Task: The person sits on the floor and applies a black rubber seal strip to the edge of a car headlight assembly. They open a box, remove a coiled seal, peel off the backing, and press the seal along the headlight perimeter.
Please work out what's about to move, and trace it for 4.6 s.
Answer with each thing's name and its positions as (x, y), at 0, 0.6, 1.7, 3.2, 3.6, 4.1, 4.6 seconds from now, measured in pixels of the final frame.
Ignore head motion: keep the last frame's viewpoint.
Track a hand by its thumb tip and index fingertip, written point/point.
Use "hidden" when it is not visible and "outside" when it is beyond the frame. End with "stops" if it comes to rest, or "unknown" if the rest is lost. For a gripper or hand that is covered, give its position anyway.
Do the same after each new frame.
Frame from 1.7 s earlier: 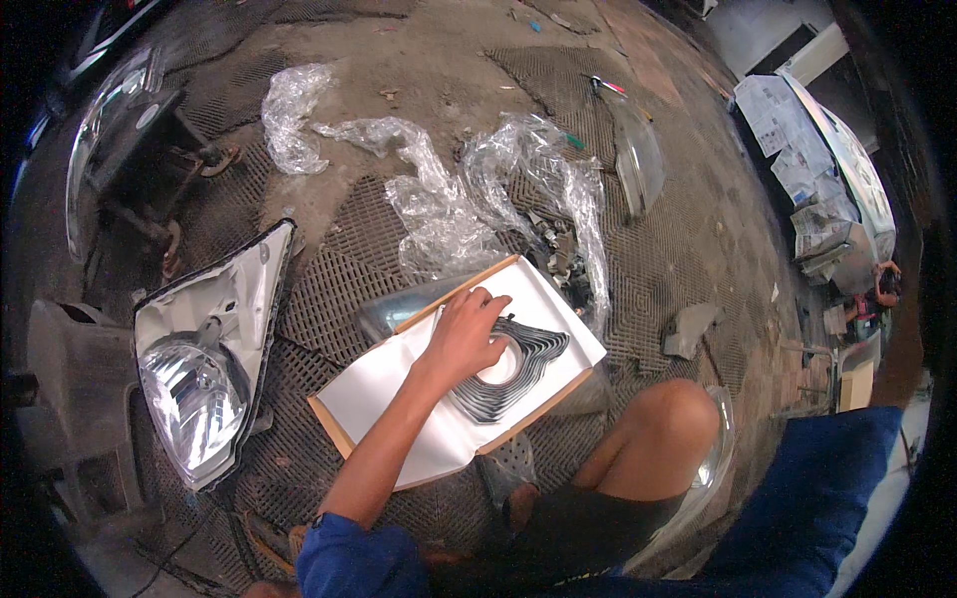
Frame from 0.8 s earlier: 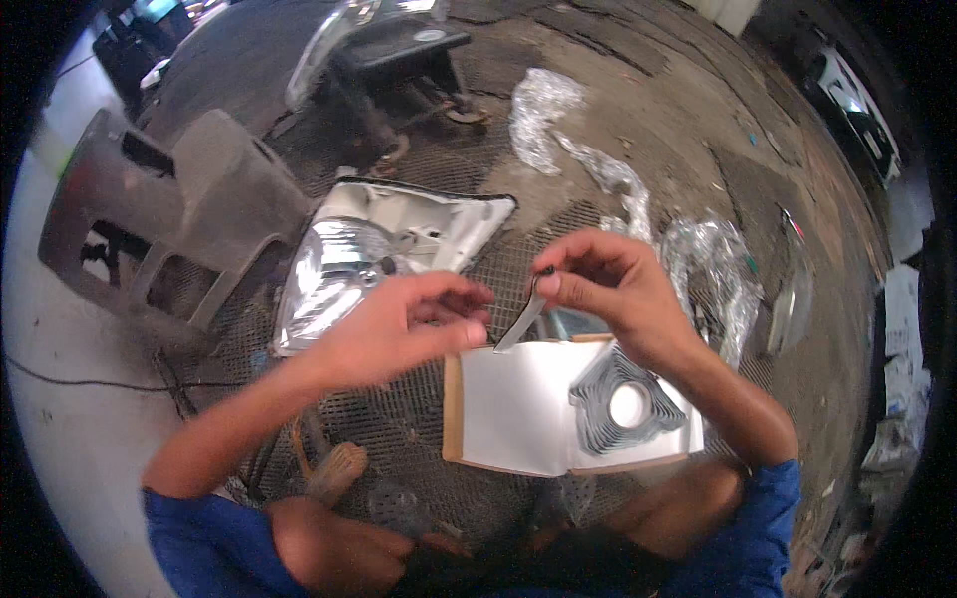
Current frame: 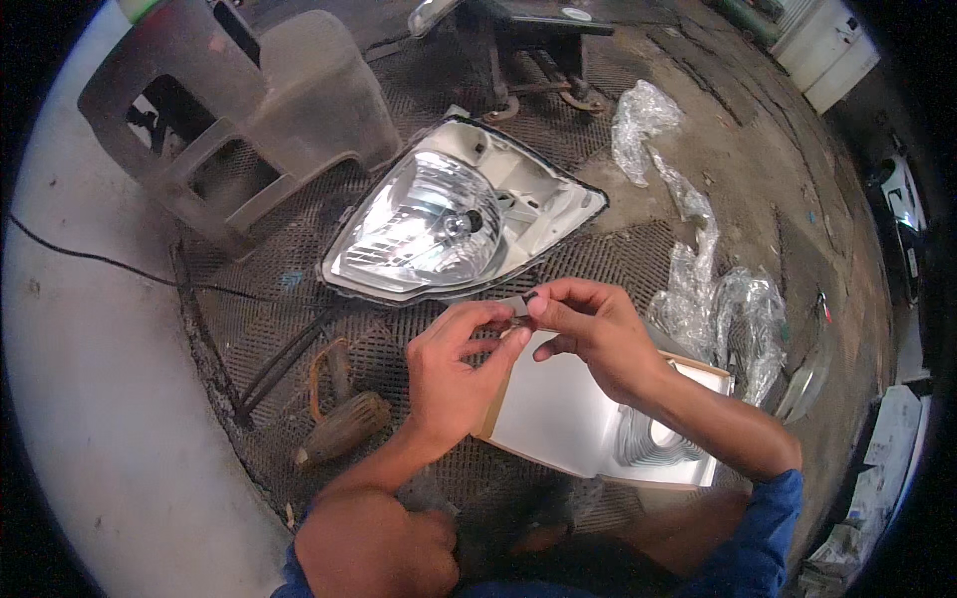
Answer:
short black rubber seal strip: (522, 303) (515, 316) (510, 332) (485, 350) (474, 359) (473, 362) (467, 373)
white backing paper strip: (513, 306) (508, 318) (507, 332) (477, 345) (472, 360) (462, 365) (452, 377)
left hand: (514, 333)/(503, 308) (501, 329)/(496, 313) (499, 342)/(495, 332) (474, 359)/(475, 354) (459, 359)/(462, 357) (454, 362)/(453, 361) (457, 378)/(455, 353)
right hand: (540, 301)/(531, 303) (527, 318)/(516, 319) (521, 344)/(522, 333) (498, 360)/(498, 345) (485, 368)/(483, 349) (483, 362)/(482, 350) (482, 375)/(478, 360)

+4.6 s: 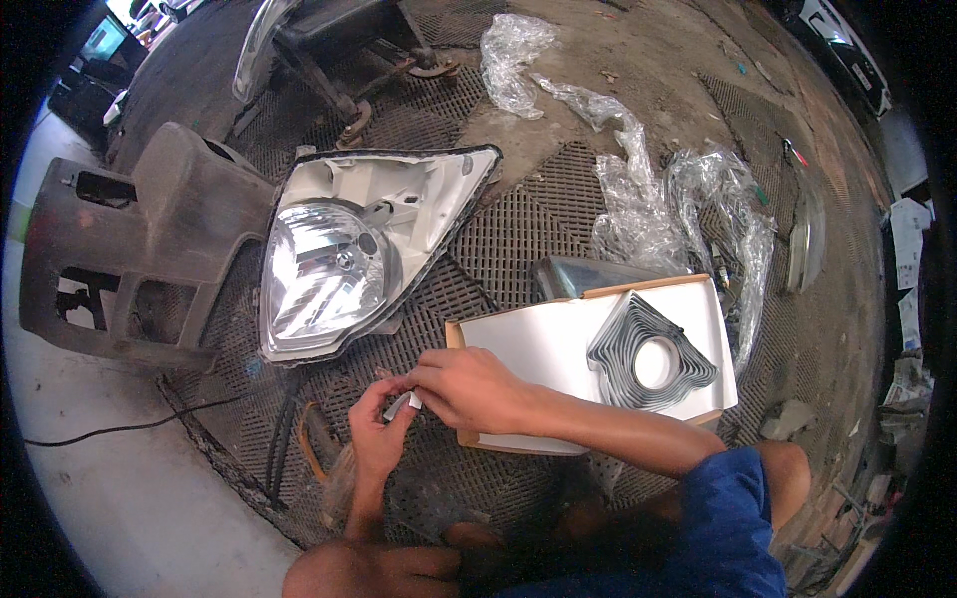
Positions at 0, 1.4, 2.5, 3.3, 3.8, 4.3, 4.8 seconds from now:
short black rubber seal strip: (414, 395) (437, 402) (437, 398) (428, 400) (438, 397) (436, 387) (401, 390)
white backing paper strip: (407, 402) (428, 401) (429, 399) (423, 402) (430, 400) (429, 388) (396, 393)
left hand: (412, 401)/(401, 378) (426, 404)/(431, 397) (420, 402)/(423, 395) (415, 405)/(417, 398) (423, 405)/(424, 395) (421, 394)/(425, 386) (387, 396)/(396, 387)
right hand: (422, 395)/(414, 381) (420, 225)/(405, 205) (460, 168)/(443, 151) (497, 154)/(503, 148) (506, 153)/(506, 140) (307, 164)/(312, 153) (273, 196)/(302, 179)

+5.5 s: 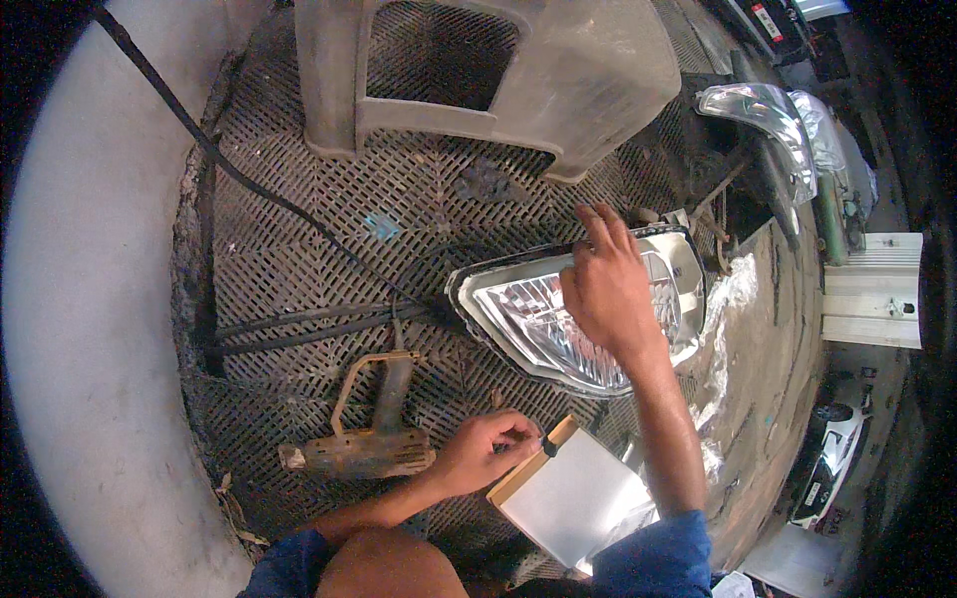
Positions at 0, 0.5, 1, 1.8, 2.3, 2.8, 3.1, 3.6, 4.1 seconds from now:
short black rubber seal strip: (547, 447) (546, 442) (552, 440) (553, 439) (512, 408) (484, 415) (500, 432) (491, 450) (505, 471)
white backing paper strip: hidden hidden hidden hidden (504, 409) (476, 409) (475, 442) (468, 454) (485, 477)
left hand: (536, 446)/(536, 436) (536, 438)/(535, 433) (540, 437)/(538, 430) (542, 434)/(540, 428) (499, 413)/(496, 407) (482, 426)/(475, 395) (489, 465)/(488, 424) (476, 458)/(481, 438) (485, 471)/(491, 457)
right hand: (573, 265)/(587, 250) (507, 295)/(531, 265) (519, 252)/(524, 240) (528, 259)/(515, 249) (500, 422)/(506, 392) (490, 424)/(490, 412) (506, 442)/(507, 432) (505, 458)/(505, 449) (522, 482)/(525, 470)

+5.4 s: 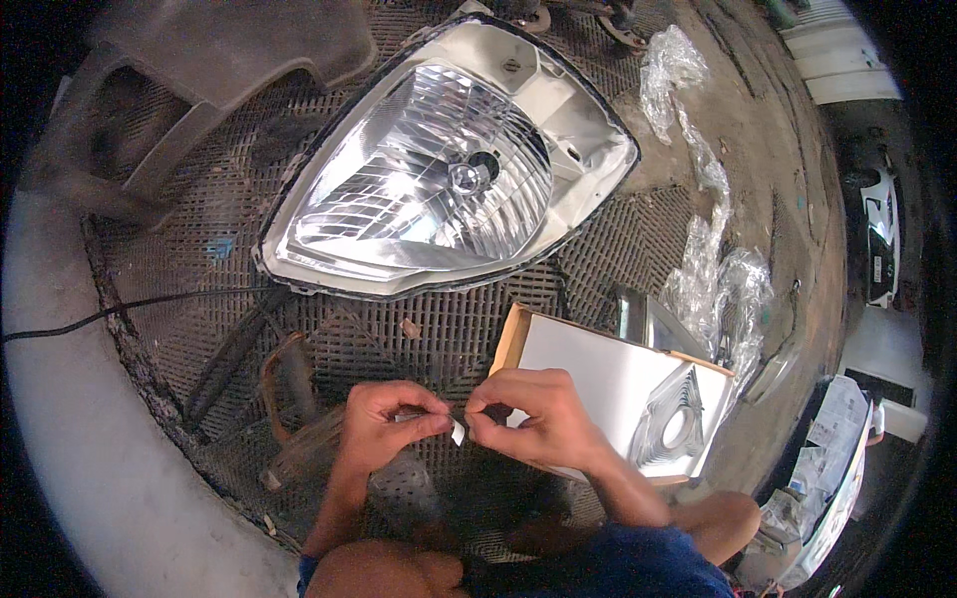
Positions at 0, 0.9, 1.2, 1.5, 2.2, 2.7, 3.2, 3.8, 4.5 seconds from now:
short black rubber seal strip: (461, 416) (488, 399) (488, 383) (486, 398) (497, 401) (492, 393) (509, 401) (511, 398) (523, 394)
white backing paper strip: (455, 432) (426, 419) (425, 405) (417, 427) (415, 448) (423, 421) (425, 424) (428, 430) (404, 431)
left hand: (444, 422)/(441, 407) (424, 407)/(425, 395) (421, 394)/(421, 375) (425, 402)/(439, 380) (472, 424)/(460, 408) (483, 408)/(482, 378) (475, 422)/(476, 393) (506, 415)/(511, 370) (486, 405)/(478, 379)
right hand: (479, 419)/(477, 408) (521, 403)/(533, 390) (522, 384)/(521, 364) (504, 401)/(505, 384) (524, 398)/(525, 384) (520, 397)/(507, 370) (540, 414)/(537, 383) (543, 411)/(540, 383) (557, 406)/(560, 387)

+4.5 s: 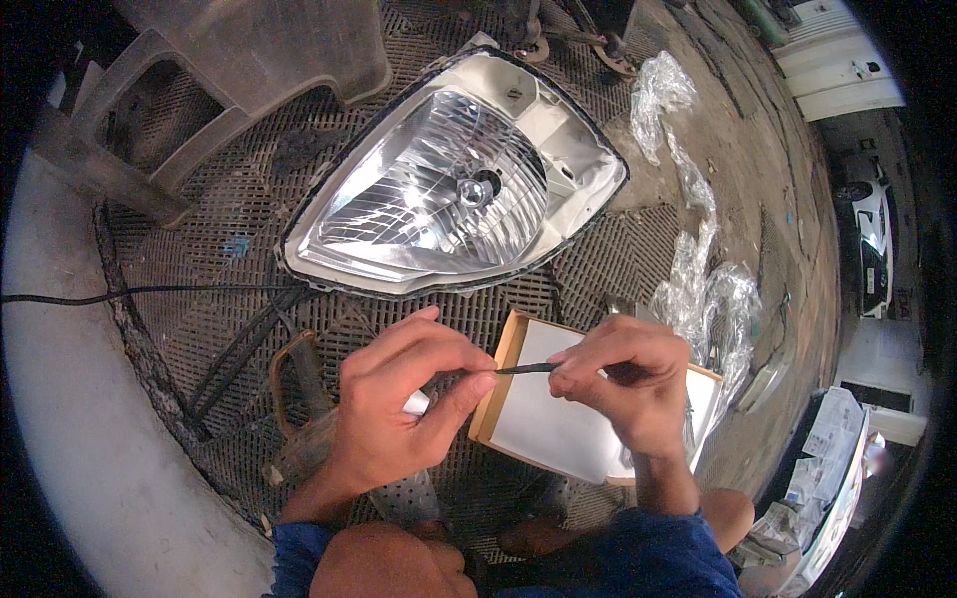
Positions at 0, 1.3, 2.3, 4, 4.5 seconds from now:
short black rubber seal strip: (522, 369) (514, 386) (474, 377) (497, 379) (497, 411)
white backing paper strip: (416, 402) (381, 391) (375, 388) (396, 391) (394, 405)
left hand: (489, 379)/(482, 354) (481, 394)/(472, 371) (456, 389)/(450, 371) (465, 398)/(458, 383) (456, 418)/(447, 419)
right hand: (552, 381)/(553, 362) (552, 391)/(561, 373) (488, 392)/(492, 366) (529, 383)/(535, 359) (531, 422)/(535, 402)

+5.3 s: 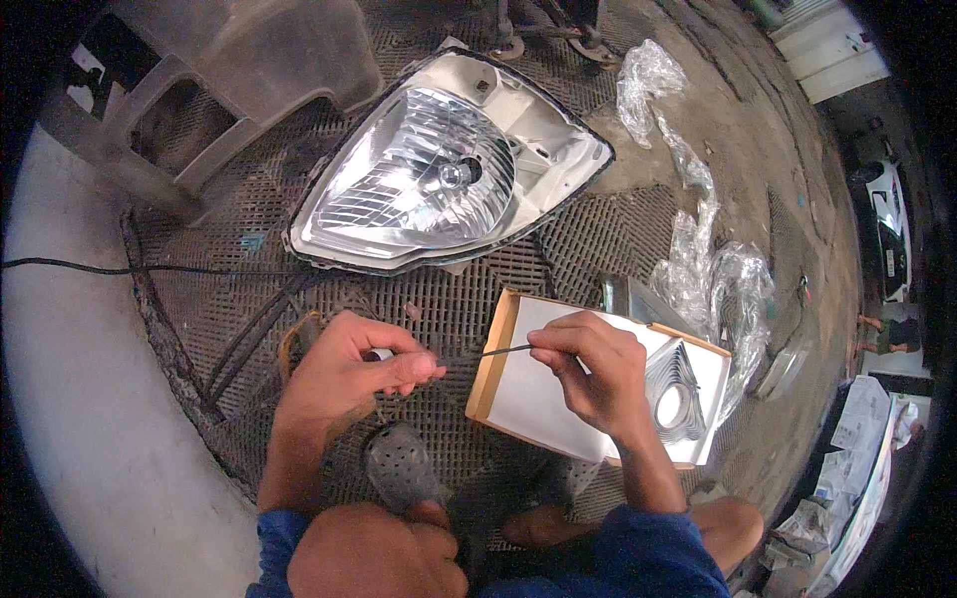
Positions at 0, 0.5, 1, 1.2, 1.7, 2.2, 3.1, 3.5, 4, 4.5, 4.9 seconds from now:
short black rubber seal strip: (490, 354) (478, 356) (421, 347) (424, 350) (447, 325) (553, 307) (523, 355) (502, 343) (494, 351) (491, 359) (483, 358)
white backing paper strip: (381, 354) (387, 348) (394, 345) (396, 337) (400, 318) (415, 404) (440, 412) (411, 398) hidden hidden hidden
left hand: (435, 364)/(435, 372) (432, 373)/(435, 345) (422, 359)/(414, 333) (414, 360)/(411, 343) (367, 308)/(376, 306) (409, 392)/(402, 390) (432, 398)/(448, 373) (413, 398)/(420, 404) (443, 361)/(436, 350) (448, 361)/(443, 343) (446, 355)/(440, 341)
right hand: (533, 352)/(536, 340) (543, 357)/(549, 348) (429, 358)/(418, 324) (434, 361)/(425, 332) (482, 340)/(485, 324) (566, 327)/(569, 315) (549, 350)/(552, 343) (533, 337)/(528, 332) (495, 359)/(518, 339) (493, 369)/(511, 346) (485, 370)/(482, 348)

